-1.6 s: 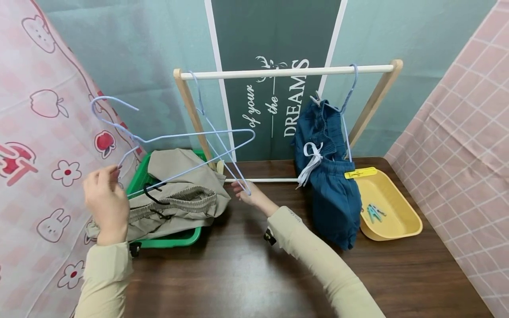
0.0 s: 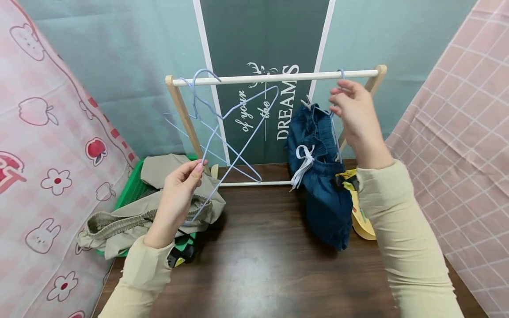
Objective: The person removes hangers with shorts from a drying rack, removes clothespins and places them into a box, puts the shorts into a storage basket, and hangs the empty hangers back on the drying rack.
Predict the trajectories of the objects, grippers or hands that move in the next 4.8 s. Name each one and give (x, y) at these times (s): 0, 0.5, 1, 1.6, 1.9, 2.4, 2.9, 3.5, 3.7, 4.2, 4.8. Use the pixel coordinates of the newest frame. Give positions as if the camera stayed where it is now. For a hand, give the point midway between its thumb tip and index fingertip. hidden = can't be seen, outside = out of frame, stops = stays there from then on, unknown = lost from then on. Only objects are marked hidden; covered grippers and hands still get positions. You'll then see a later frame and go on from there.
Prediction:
light blue wire hanger: (227, 137) (233, 135) (241, 137) (247, 138) (245, 136) (246, 144) (246, 143) (250, 141) stops
left hand: (208, 163) (221, 160) (234, 157) (251, 152) (251, 151) (253, 151) (253, 151) (254, 149) (269, 152) (312, 164) (341, 159)
right hand: (341, 85) (386, 83) (375, 90) (375, 89) (375, 89) (376, 89) (375, 92) (371, 88) stops

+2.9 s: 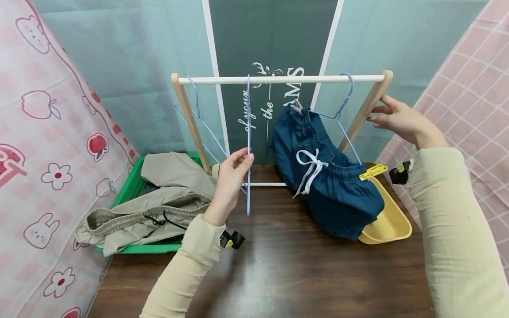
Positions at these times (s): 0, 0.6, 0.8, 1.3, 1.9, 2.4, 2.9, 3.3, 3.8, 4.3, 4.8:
light blue wire hanger: (338, 126) (338, 126) (338, 126) (338, 126) (338, 126) (338, 126) (332, 127) (332, 126) (329, 125) (327, 122) (327, 118)
dark blue drawstring shorts: (325, 179) (325, 179) (325, 179) (325, 179) (325, 179) (325, 179) (321, 181) (322, 184) (316, 186) (317, 187) (317, 182)
white clothespin: (297, 107) (297, 107) (297, 107) (297, 107) (297, 107) (297, 107) (307, 105) (320, 105) (321, 106) hidden hidden
yellow clothespin: (373, 172) (373, 172) (373, 172) (373, 172) (373, 172) (373, 172) (347, 178) (339, 177) (329, 178) (323, 178) (322, 178)
left hand: (256, 152) (258, 150) (272, 153) (315, 167) (344, 163) (349, 163) (343, 160) (336, 158) (331, 150) (327, 149) (326, 147)
right hand: (380, 97) (375, 93) (374, 93) (374, 93) (375, 94) (375, 93) (373, 92) (374, 92) (371, 96) stops

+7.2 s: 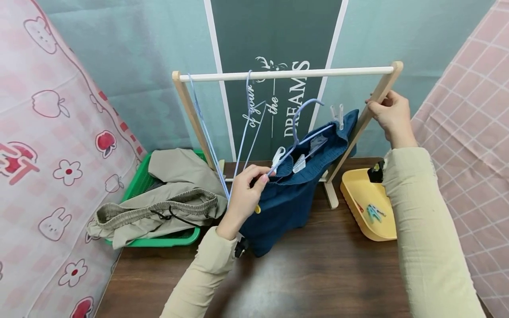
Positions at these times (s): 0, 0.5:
light blue wire hanger: (300, 149) (282, 155)
dark blue drawstring shorts: (288, 193) (276, 197)
yellow clothespin: (258, 209) (234, 211)
left hand: (276, 174) (258, 179)

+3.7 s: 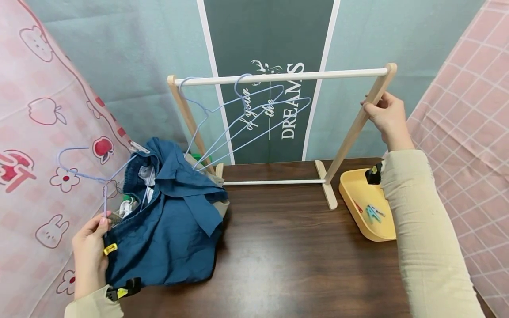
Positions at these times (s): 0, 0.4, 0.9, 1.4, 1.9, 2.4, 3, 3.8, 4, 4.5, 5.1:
light blue wire hanger: (116, 185) (118, 182) (86, 158) (83, 147) (107, 165) (121, 175) (103, 189) (139, 189) (147, 188) (154, 185) (153, 185)
dark blue drawstring shorts: (171, 216) (170, 212) (149, 187) (139, 172) (145, 190) (139, 203) (126, 211) (141, 215) stops
white clothespin: (140, 148) (136, 147) (95, 111) (94, 90) (134, 118) (155, 141) (154, 148) (192, 165) (198, 168) (200, 171) (199, 173)
yellow clothespin: (111, 249) (114, 238) (104, 221) (95, 216) (97, 230) hidden hidden hidden hidden hidden (86, 223)
left hand: (108, 215) (109, 208) (85, 190) (77, 181) (90, 193) (89, 202) (63, 215) (105, 207) (114, 202) (121, 198) (119, 196)

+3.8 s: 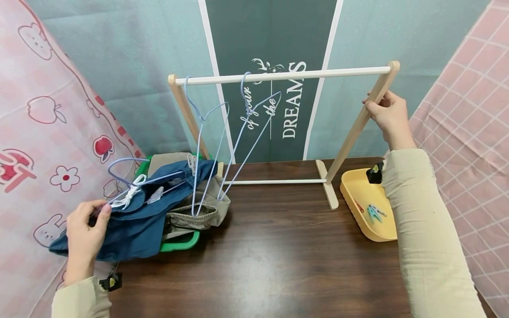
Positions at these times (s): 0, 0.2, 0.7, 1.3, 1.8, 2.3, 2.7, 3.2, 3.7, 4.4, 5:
light blue wire hanger: (139, 188) (148, 187) (155, 184) (154, 184) (151, 185) (152, 185) (158, 186) (161, 186) stops
white clothespin: (192, 164) (199, 168) (201, 170) (200, 172) (200, 170) (201, 171) (208, 176) (210, 177) (212, 179) stops
yellow clothespin: hidden hidden hidden (86, 222) (86, 223) (87, 224) (92, 221) (97, 218) (99, 216) stops
left hand: (105, 206) (115, 201) (121, 197) (119, 195) (117, 194) (119, 196) (126, 197) (131, 196) stops
right hand: (373, 94) (373, 94) (373, 93) (372, 92) (375, 91) (376, 112) (314, 145) (251, 171) (227, 175) (217, 176) (222, 179)

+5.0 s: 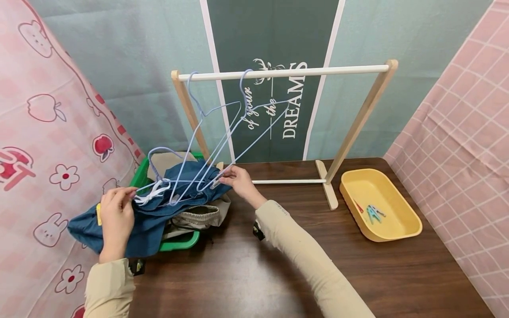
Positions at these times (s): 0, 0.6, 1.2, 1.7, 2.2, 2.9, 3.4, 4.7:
white clothespin: (216, 180) (221, 180) (252, 164) (293, 160) (338, 169) (361, 200) (361, 204) (361, 207)
right hand: (223, 178) (230, 177) (260, 161) (303, 158) (352, 168) (373, 201) (375, 209) (276, 170)

